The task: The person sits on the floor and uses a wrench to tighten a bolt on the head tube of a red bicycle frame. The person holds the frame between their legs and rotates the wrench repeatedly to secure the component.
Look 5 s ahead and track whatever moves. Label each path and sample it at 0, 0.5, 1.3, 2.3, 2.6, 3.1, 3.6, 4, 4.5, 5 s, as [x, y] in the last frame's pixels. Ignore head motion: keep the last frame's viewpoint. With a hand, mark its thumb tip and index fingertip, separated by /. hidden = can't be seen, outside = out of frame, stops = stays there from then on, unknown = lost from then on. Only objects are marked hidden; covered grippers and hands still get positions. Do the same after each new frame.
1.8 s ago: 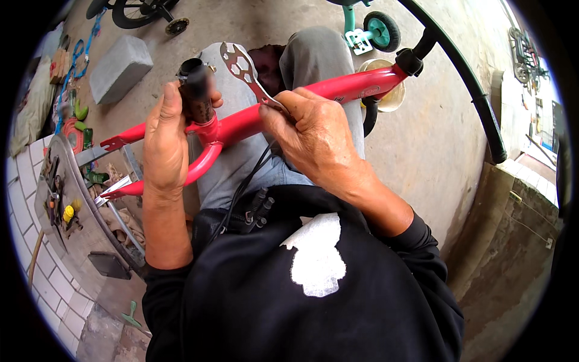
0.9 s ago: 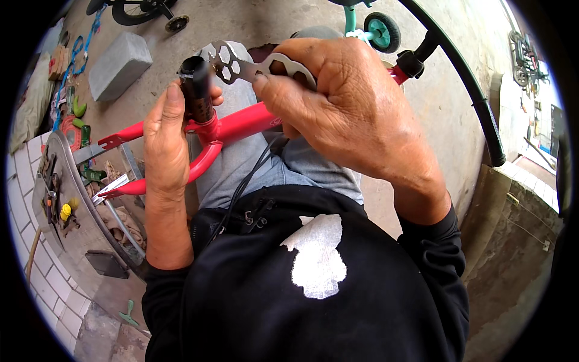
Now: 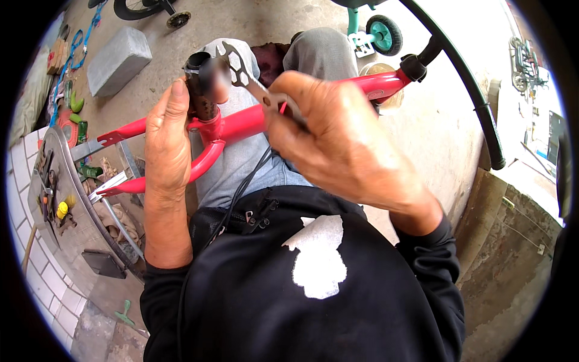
flat silver multi-hole wrench: [257, 90] [279, 85] [268, 72] [242, 101] [242, 107] [268, 84] [261, 62] [249, 51] [240, 96] [265, 89]
red bicycle frame with black handlebar: [250, 121] [257, 121] [256, 120] [264, 110] [263, 114] [260, 119] [257, 119] [256, 119] [275, 104] [251, 122]
left hand: [174, 82]/[213, 78] [173, 82]/[212, 76] [183, 87]/[212, 78] [185, 84]/[213, 78] [185, 87]/[210, 76] [191, 89]/[211, 75] [199, 89]/[214, 79] stops
right hand: [277, 125]/[284, 118] [271, 110]/[276, 108] [275, 84]/[279, 74] [245, 127]/[260, 132] [241, 140]/[251, 149] [282, 101]/[283, 88] [277, 65]/[277, 62] [276, 50]/[295, 55] [249, 123]/[261, 126] [265, 113]/[274, 118]

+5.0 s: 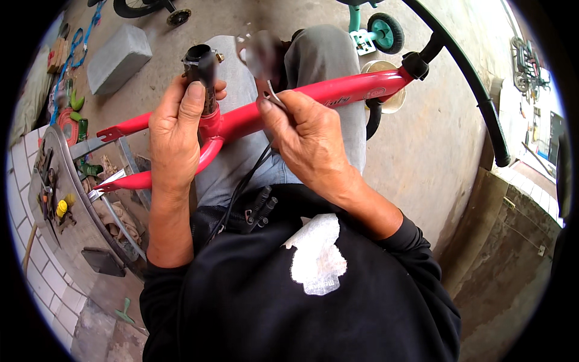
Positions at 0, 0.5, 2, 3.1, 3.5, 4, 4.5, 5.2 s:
flat silver multi-hole wrench: [265, 86] [264, 71] [233, 47] [273, 79] [263, 77] [250, 55] [240, 96] [270, 79]
red bicycle frame with black handlebar: [251, 119] [251, 116] [251, 116] [256, 117] [257, 117] [254, 116] [275, 102] [256, 118]
left hand: [195, 83]/[211, 70] [196, 82]/[213, 70] [201, 82]/[214, 72] [173, 81]/[208, 69] [174, 79]/[211, 70] [177, 78]/[213, 71] [175, 79]/[211, 72] [171, 80]/[208, 73]
right hand: [265, 110]/[274, 115] [276, 92]/[278, 93] [269, 54]/[300, 49] [277, 100]/[284, 98] [276, 88]/[276, 82] [274, 52]/[289, 56] [248, 121]/[258, 122] [273, 110]/[274, 94]

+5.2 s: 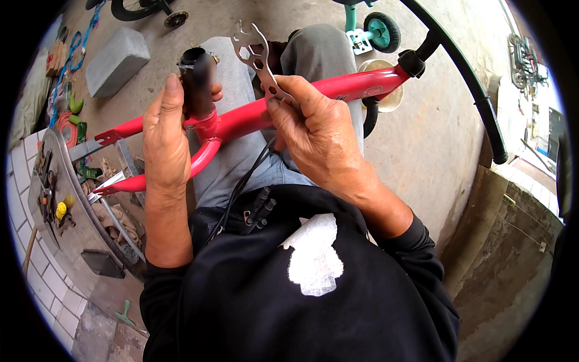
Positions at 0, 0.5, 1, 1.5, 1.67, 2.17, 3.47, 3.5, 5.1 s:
flat silver multi-hole wrench: [266, 78] [264, 69] [254, 61] [234, 40] [247, 32] [241, 32] [249, 34] [249, 32] [265, 88]
left hand: [168, 80]/[205, 73] [169, 79]/[207, 74] [172, 78]/[209, 74] [176, 79]/[212, 76] [175, 79]/[210, 76] [190, 89]/[214, 76] [212, 92]/[208, 74] [212, 92]/[208, 73] [204, 87]/[207, 75]
right hand: [268, 108]/[269, 93] [277, 87]/[277, 75] [280, 70]/[275, 60] [266, 11]/[305, 46] [259, 4]/[303, 31] outside/[292, 28] [282, 7]/[314, 36] [282, 3]/[312, 32] [270, 115]/[280, 117]

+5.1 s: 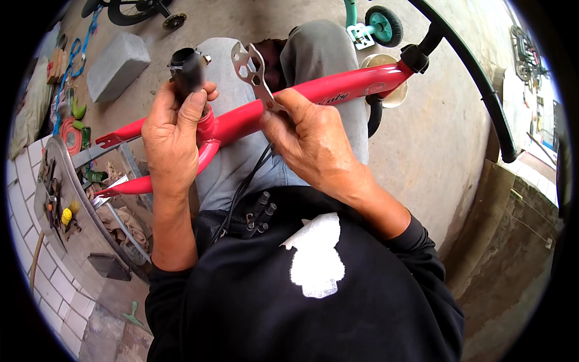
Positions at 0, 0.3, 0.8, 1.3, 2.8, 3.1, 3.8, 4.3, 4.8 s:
flat silver multi-hole wrench: [261, 89] [255, 80] [248, 66] [239, 97] [253, 58] [249, 49] [238, 28] [218, 25] [235, 93]
red bicycle frame with black handlebar: [251, 118] [248, 118] [247, 117] [236, 121] [248, 118] [246, 118] [246, 119] [274, 108] [241, 121]
left hand: [199, 91]/[202, 78] [200, 92]/[201, 75] [203, 92]/[203, 76] [201, 92]/[202, 77] [201, 93]/[201, 76] [202, 93]/[203, 80] [206, 94]/[208, 83] [205, 98]/[205, 93] [209, 95]/[204, 89]
right hand: [267, 116]/[278, 118] [267, 107]/[270, 98] [271, 90]/[268, 68] [251, 124]/[260, 123] [272, 72]/[274, 62] [270, 60]/[272, 53] outside/[271, 22] [233, 2]/[254, 22] [256, 113]/[257, 92]

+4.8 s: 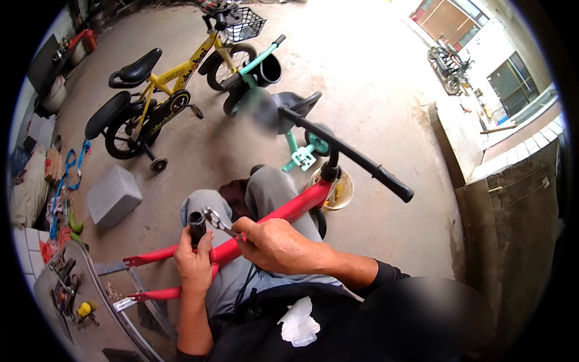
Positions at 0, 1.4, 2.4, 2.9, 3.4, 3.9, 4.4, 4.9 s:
flat silver multi-hole wrench: [227, 231] [235, 216] [221, 199] [210, 192] [216, 205] [222, 241] [231, 223] [246, 221]
red bicycle frame with black handlebar: [232, 248] [233, 245] [235, 246] [235, 246] [233, 247] [243, 239] [233, 248] [234, 247]
right hand: [241, 240]/[239, 229] [244, 205]/[242, 207] [227, 178]/[231, 187] [209, 166]/[221, 180] [216, 183]/[223, 188] [229, 255]/[228, 245] [244, 241]/[244, 236] [246, 216]/[244, 208]

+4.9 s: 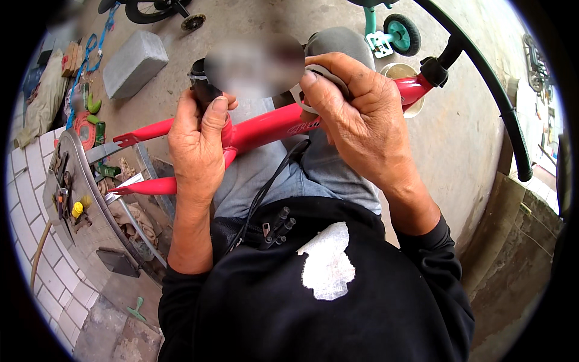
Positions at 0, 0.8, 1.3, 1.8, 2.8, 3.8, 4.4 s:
flat silver multi-hole wrench: [299, 91] [255, 36] [245, 30] [244, 113] [283, 84] [253, 35] [240, 32]
red bicycle frame with black handlebar: [266, 128] [265, 128] [264, 128] [277, 121] [267, 128] stops
right hand: [302, 82]/[301, 69] outside/[298, 25] outside/[300, 14] [250, 147]/[259, 142] [306, 86]/[297, 89] outside/[291, 22] outside/[283, 23]

